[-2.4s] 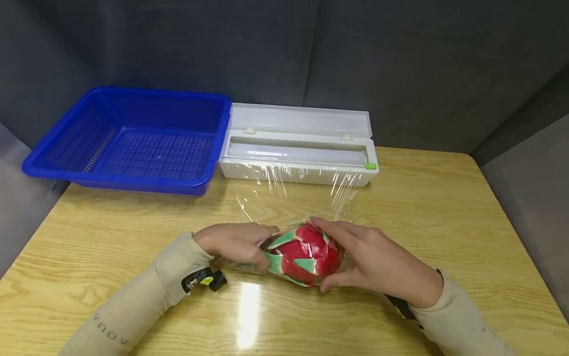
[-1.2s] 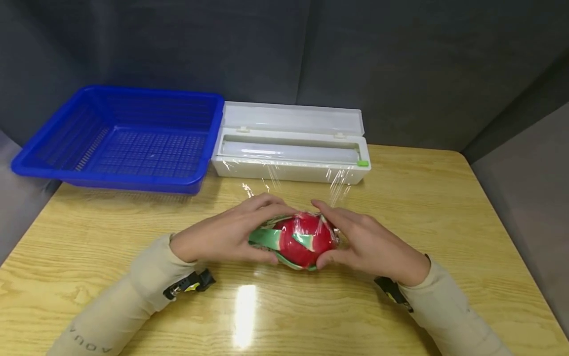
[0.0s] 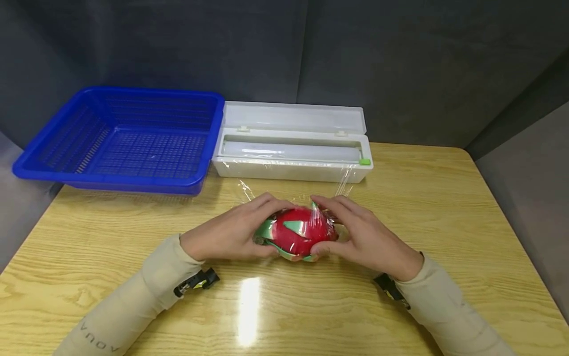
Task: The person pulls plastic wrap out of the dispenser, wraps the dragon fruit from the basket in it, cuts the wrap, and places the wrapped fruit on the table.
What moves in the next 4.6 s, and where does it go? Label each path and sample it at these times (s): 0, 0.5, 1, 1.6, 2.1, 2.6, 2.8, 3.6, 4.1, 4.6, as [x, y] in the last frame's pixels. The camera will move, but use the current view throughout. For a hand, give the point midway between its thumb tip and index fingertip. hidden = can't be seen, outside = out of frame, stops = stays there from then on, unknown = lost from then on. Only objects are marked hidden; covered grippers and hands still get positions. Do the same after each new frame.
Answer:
red and green dragon fruit: [297, 232] [297, 230] [297, 228] [297, 227] [297, 228] [296, 228] [296, 229] [299, 225] [299, 223] [299, 219]
left hand: [297, 228] [296, 225] [295, 230] [290, 222] [289, 224] [289, 224] [289, 224] [294, 221] [295, 217] [296, 214]
right hand: [319, 223] [323, 229] [326, 223] [328, 223] [329, 228] [329, 213] [330, 213] [327, 224] [330, 227] [332, 216]

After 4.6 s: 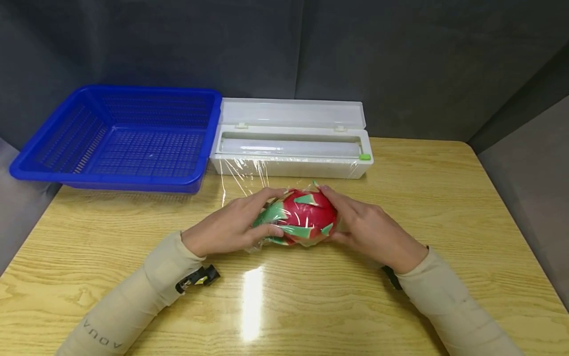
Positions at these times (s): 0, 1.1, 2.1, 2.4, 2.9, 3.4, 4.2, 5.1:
red and green dragon fruit: [298, 217] [298, 216] [298, 221] [298, 223] [297, 226] [294, 227] [292, 228] [289, 229]
clear plastic wrap sheet: [292, 198] [293, 197] [293, 200] [294, 201] [293, 203] [292, 205] [291, 208] [287, 211]
left hand: [295, 212] [289, 217] [290, 217] [289, 220] [289, 220] [285, 218] [280, 217] [274, 220]

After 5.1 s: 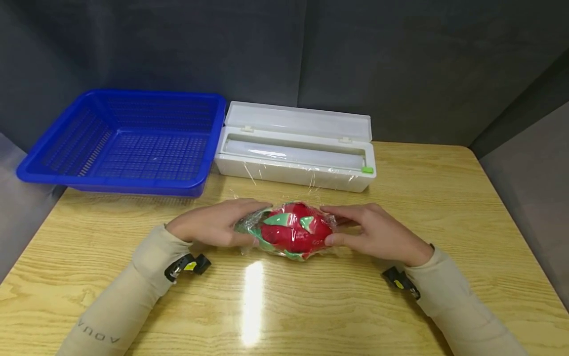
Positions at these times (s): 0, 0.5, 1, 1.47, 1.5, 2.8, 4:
left hand: [277, 222] [276, 223] [277, 208] [272, 193] stops
right hand: [330, 224] [331, 223] [348, 201] [371, 187] [372, 187] [365, 179] [371, 180]

